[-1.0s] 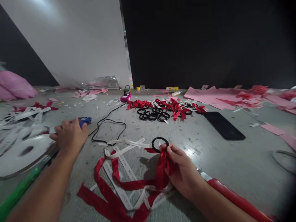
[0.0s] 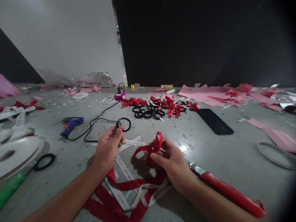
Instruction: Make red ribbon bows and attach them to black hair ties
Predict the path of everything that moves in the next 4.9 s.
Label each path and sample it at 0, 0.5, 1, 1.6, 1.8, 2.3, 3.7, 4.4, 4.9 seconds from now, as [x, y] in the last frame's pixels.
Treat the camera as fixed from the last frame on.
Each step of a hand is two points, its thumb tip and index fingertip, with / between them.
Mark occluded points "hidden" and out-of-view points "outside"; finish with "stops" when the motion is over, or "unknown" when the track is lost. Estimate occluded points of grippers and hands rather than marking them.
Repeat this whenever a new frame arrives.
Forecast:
black hair tie: [123, 125] [124, 123] [162, 59] [176, 79] [183, 83] [198, 81] [196, 89] [200, 84] [195, 83]
red ribbon bow: [153, 151] [148, 177] [199, 144] [204, 116] [203, 102] [208, 102] [195, 108] [194, 101] [194, 99]
left hand: [122, 129]/[123, 130] [121, 125]/[124, 126] [146, 45]/[150, 62] [173, 81]/[176, 90] [175, 85]/[181, 88] [176, 90]/[194, 91] [172, 96]/[193, 98] [184, 98]/[204, 91] [204, 106]/[207, 69]
right hand: [150, 154]/[153, 144] [156, 165]/[138, 162] [206, 129]/[174, 124] [212, 101]/[196, 100] [226, 86]/[219, 94] [239, 80]/[247, 91] [219, 88]/[235, 92] [204, 94]/[204, 79] [207, 87]/[203, 77]

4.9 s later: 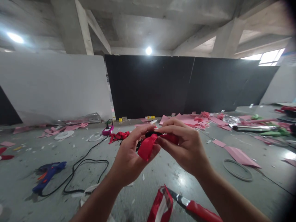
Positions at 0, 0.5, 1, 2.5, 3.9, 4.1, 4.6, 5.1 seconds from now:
black hair tie: [152, 134] [146, 142] [147, 144] [150, 143] hidden hidden [141, 143] [163, 123]
red ribbon bow: [153, 143] [144, 134] [150, 135] [149, 136] [144, 137] [146, 136] [145, 137] [164, 120]
left hand: [158, 146]/[157, 126] [139, 127]/[148, 129] [150, 132]/[155, 134] [151, 133]/[153, 139] [147, 133]/[148, 128] [145, 132]/[144, 130] [142, 133]/[142, 130] [143, 133]/[138, 123]
right hand: [156, 137]/[154, 132] [150, 139]/[148, 131] [154, 131]/[153, 135] [152, 137]/[150, 131] [150, 138]/[147, 134] [153, 135]/[151, 134] [147, 140]/[147, 130] [166, 123]/[167, 117]

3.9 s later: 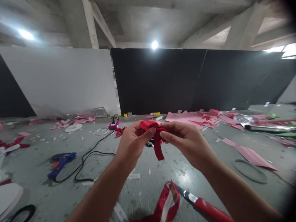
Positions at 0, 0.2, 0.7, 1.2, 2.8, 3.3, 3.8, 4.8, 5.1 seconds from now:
black hair tie: hidden hidden [150, 138] [172, 118] hidden hidden hidden hidden hidden
red ribbon bow: [155, 131] [156, 130] [156, 131] [174, 115] [173, 138] stops
white printed ribbon: [133, 176] [133, 176] [133, 176] [133, 176] [133, 176] [133, 176] [136, 165] [153, 122] [148, 130]
left hand: [157, 128]/[158, 123] [155, 127]/[154, 125] [151, 128]/[151, 125] [152, 127]/[146, 118] unknown
right hand: [160, 133]/[157, 129] [164, 129]/[161, 129] [157, 135]/[156, 125] [175, 118]/[176, 113] unknown

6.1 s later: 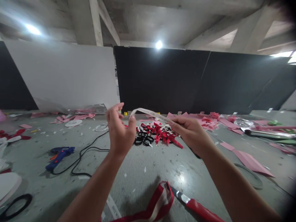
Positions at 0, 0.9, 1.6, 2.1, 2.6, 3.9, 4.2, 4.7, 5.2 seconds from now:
white printed ribbon: [149, 112] [152, 127] [157, 128] [162, 129] [165, 128] [155, 125] [156, 126] [158, 123] [157, 123]
left hand: [135, 116]/[126, 104] [154, 130]/[147, 132] [150, 125]/[143, 132] [163, 130]/[158, 139] [167, 139]/[165, 144] [160, 131]/[158, 119] [162, 134]/[163, 123] [162, 130]/[158, 124] [158, 128]/[159, 131]
right hand: [168, 122]/[171, 131] [174, 124]/[170, 127] [187, 118]/[185, 107] [168, 127]/[160, 125] [171, 126]/[167, 123] [159, 129]/[153, 128] [157, 130]/[154, 133] [159, 127]/[157, 131] [158, 128]/[154, 130]

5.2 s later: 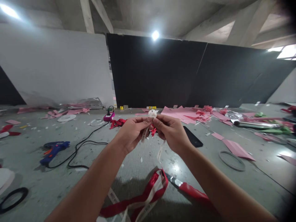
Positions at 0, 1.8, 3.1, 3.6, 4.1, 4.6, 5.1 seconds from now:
white printed ribbon: [152, 115] [157, 127] [152, 123] [150, 117] [151, 121] stops
left hand: [153, 119]/[154, 122] [161, 131]/[158, 137] [155, 122]/[152, 128] [148, 119]/[149, 122] [154, 122]/[150, 128] [155, 124]/[151, 128] [152, 124]/[151, 130]
right hand: [153, 119]/[150, 121] [155, 127]/[149, 124] [152, 123]/[155, 130] [155, 121]/[155, 126] [155, 123]/[155, 124] [150, 127]/[152, 128] [152, 125]/[153, 127]

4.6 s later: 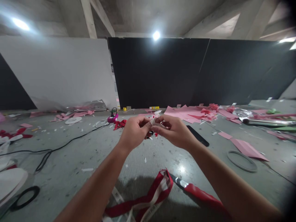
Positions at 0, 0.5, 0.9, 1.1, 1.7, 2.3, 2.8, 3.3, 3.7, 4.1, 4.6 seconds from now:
white printed ribbon: [153, 122] [154, 123] [155, 121] [156, 123] [157, 124] [157, 122] [157, 124] [156, 119] [156, 123] [157, 127] [158, 127]
left hand: [158, 123]/[154, 128] [154, 124]/[154, 129] [152, 124]/[154, 123] [152, 125]/[152, 125] [151, 122]/[154, 125] [153, 121]/[154, 122] [152, 123]/[154, 122] [152, 116]/[154, 116] [154, 125]/[154, 122] [152, 126]/[154, 127] [155, 126]/[156, 123]
right hand: [153, 127]/[155, 128] [155, 124]/[156, 126] [156, 121]/[158, 126] [155, 121]/[156, 125] [157, 119]/[156, 124] [158, 116]/[157, 122] [156, 118]/[156, 124] [156, 116]/[156, 124] [157, 117]/[156, 124] [156, 119]/[157, 125] [155, 119]/[157, 124]

